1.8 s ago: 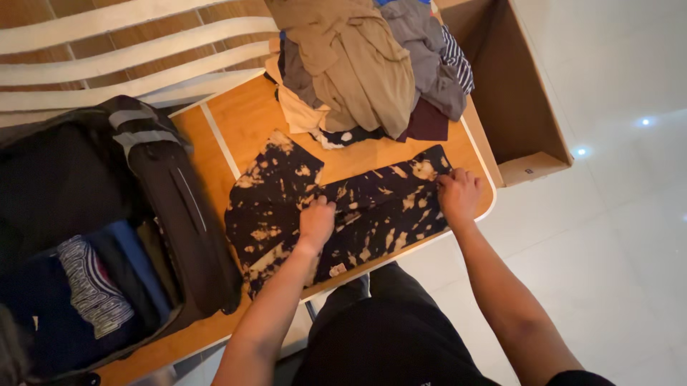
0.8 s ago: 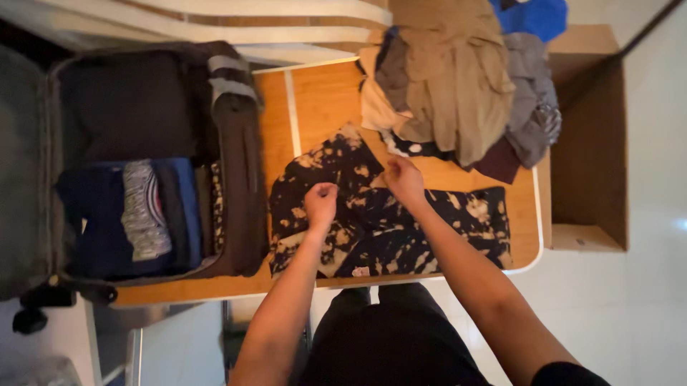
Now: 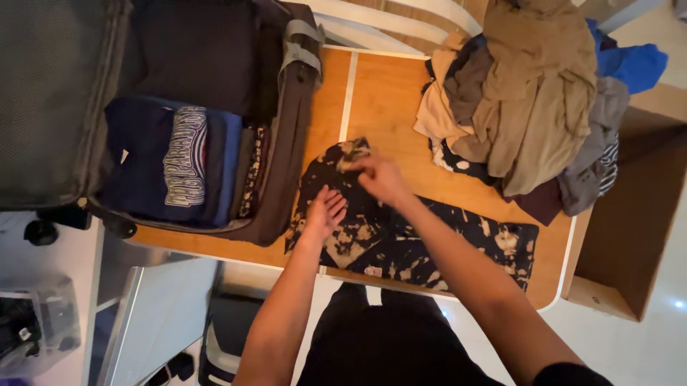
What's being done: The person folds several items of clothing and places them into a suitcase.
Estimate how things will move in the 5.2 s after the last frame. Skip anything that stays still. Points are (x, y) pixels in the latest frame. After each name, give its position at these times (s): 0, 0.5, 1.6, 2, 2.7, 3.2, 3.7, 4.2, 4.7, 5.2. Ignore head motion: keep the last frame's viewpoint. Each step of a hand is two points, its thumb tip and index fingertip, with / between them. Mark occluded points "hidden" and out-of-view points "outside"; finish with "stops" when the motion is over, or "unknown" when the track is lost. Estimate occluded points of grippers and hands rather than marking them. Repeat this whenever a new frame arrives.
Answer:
black and tan tie-dye T-shirt: (397, 236) (412, 242) (414, 245) (418, 246) (416, 241) (419, 245) (421, 241) (417, 232) (417, 231) (433, 236)
left hand: (325, 187)/(337, 191) (326, 204)/(329, 202) (347, 236)/(346, 239) (338, 225)/(342, 219) (337, 196)/(334, 196) (335, 193)/(331, 184) (391, 236)/(389, 227) (416, 229)/(418, 227) (409, 237)/(413, 230) (509, 239)/(505, 229)
right hand: (363, 178)/(356, 167) (345, 256)/(331, 248) (347, 255)/(347, 240) (354, 259)/(356, 253) (396, 200)/(398, 200) (379, 263)/(373, 245) (455, 251)/(464, 245) (520, 254)/(511, 253) (523, 265)/(524, 270) (532, 271)/(545, 275)

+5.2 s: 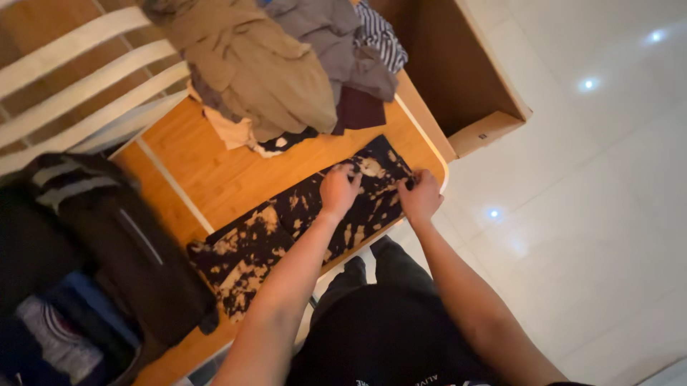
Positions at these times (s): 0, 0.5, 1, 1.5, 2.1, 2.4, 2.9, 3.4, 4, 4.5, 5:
black and tan tie-dye T-shirt: (306, 223) (312, 211) (300, 211) (301, 231) (270, 259) (270, 257) (278, 254) (280, 254) (308, 228) (297, 233) (302, 230)
left hand: (360, 174)/(353, 168) (377, 144)/(374, 141) (380, 145)/(379, 142) (356, 183)/(360, 177) (315, 207)/(316, 200) (294, 214)/(299, 210) (280, 228)/(264, 225) (321, 248)/(310, 239) (343, 199)/(343, 192) (319, 193)/(323, 191) (277, 221)/(282, 214)
right hand: (401, 180)/(415, 174) (402, 185)/(416, 175) (394, 184)/(413, 176) (382, 184)/(392, 175) (312, 249)/(307, 215) (304, 271)/(292, 238) (347, 235)/(361, 216) (334, 226)/(346, 222) (363, 194)/(366, 189) (323, 237)/(315, 222) (326, 264)/(318, 254)

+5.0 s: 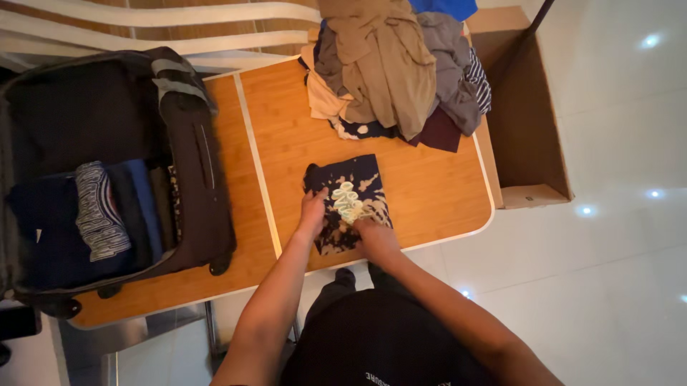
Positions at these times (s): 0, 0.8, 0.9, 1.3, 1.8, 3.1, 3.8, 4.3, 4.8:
black and tan tie-dye T-shirt: (348, 204) (346, 203) (346, 203) (327, 192) (328, 201) (336, 202) (338, 204) (343, 206) (342, 209)
left hand: (326, 188)/(331, 185) (330, 202)/(328, 198) (336, 204)/(337, 199) (299, 179)/(323, 179) (294, 216)/(306, 214) (316, 198)/(318, 194) (334, 182)/(325, 165) (333, 191)/(328, 180) (323, 202)/(320, 190)
right hand: (360, 240)/(357, 229) (369, 199)/(385, 186) (364, 198)/(381, 189) (334, 198)/(334, 181) (341, 237)/(328, 230) (346, 230)/(350, 240) (345, 233)/(340, 240) (348, 232)/(343, 236) (371, 214)/(366, 213)

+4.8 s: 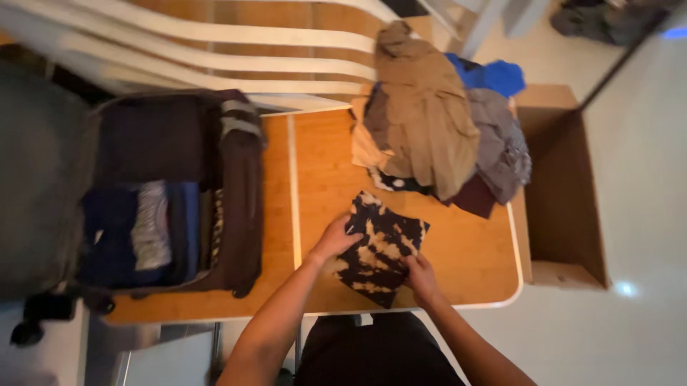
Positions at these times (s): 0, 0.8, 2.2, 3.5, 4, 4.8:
black and tan tie-dye T-shirt: (379, 249) (225, 194) (129, 127) (135, 130) stops
khaki T-shirt: (425, 113) (425, 113) (425, 113) (413, 111) (410, 108) (351, 197)
left hand: (360, 238)/(359, 226) (194, 178)/(195, 167) (120, 165)/(128, 165) (354, 183)/(358, 181) (355, 186)/(360, 184) (339, 213)/(341, 218)
right hand: (404, 257)/(399, 255) (272, 181)/(270, 178) (184, 163)/(194, 144) (399, 148)/(423, 134) (401, 137)/(408, 142) (329, 292)/(340, 289)

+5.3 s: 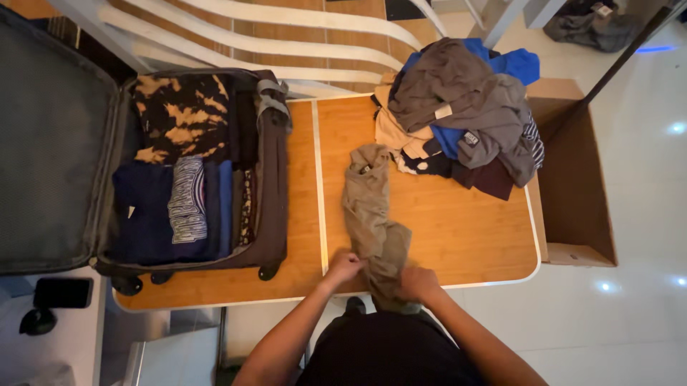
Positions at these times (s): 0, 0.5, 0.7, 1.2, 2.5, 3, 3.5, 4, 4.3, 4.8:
khaki T-shirt: (376, 227) (376, 214) (375, 211) (374, 205) (364, 146) (359, 183) (353, 177) (351, 179) (346, 172) (345, 173)
left hand: (367, 262)/(359, 268) (361, 222)/(358, 225) (358, 198)/(353, 194) (354, 174)/(335, 161) (313, 167)/(316, 163) (334, 199)/(323, 194) (349, 195)/(340, 189) (347, 196)/(337, 190) (352, 190)/(347, 180) (314, 197)/(317, 184)
right hand: (396, 292)/(408, 284) (385, 224)/(389, 223) (386, 210)/(390, 209) (377, 196)/(383, 185) (385, 197)/(384, 189) (362, 225)/(363, 219) (360, 188)/(359, 175) (360, 183)/(359, 181) (353, 185)/(352, 179) (379, 155)/(380, 149)

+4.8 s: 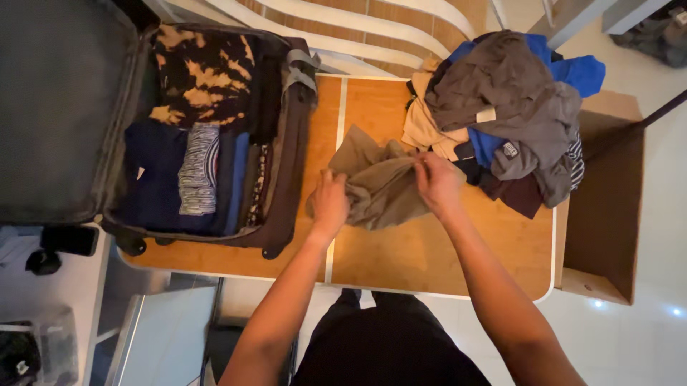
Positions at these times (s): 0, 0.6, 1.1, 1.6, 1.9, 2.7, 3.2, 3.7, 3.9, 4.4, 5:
khaki T-shirt: (381, 182) (381, 193) (376, 214) (376, 216) (371, 221) (372, 217) (375, 223) (373, 229) (373, 230) (387, 154) (380, 147)
left hand: (338, 194)/(343, 181) (330, 246)/(336, 246) (318, 279)/(317, 284) (317, 266)/(316, 264) (331, 232)/(320, 218) (341, 179)/(323, 164) (332, 178)/(329, 172) (335, 193)/(331, 191) (336, 180)/(332, 177) (323, 99)/(311, 99) (326, 202)/(322, 194)
right hand: (417, 163)/(419, 157) (407, 234)/(407, 213) (386, 270)/(392, 260) (388, 270)/(396, 267) (406, 234)/(412, 213) (400, 192)/(407, 169) (463, 198)/(479, 188) (428, 209)/(430, 202) (430, 204)/(432, 194) (487, 119)/(491, 113) (424, 215)/(430, 208)

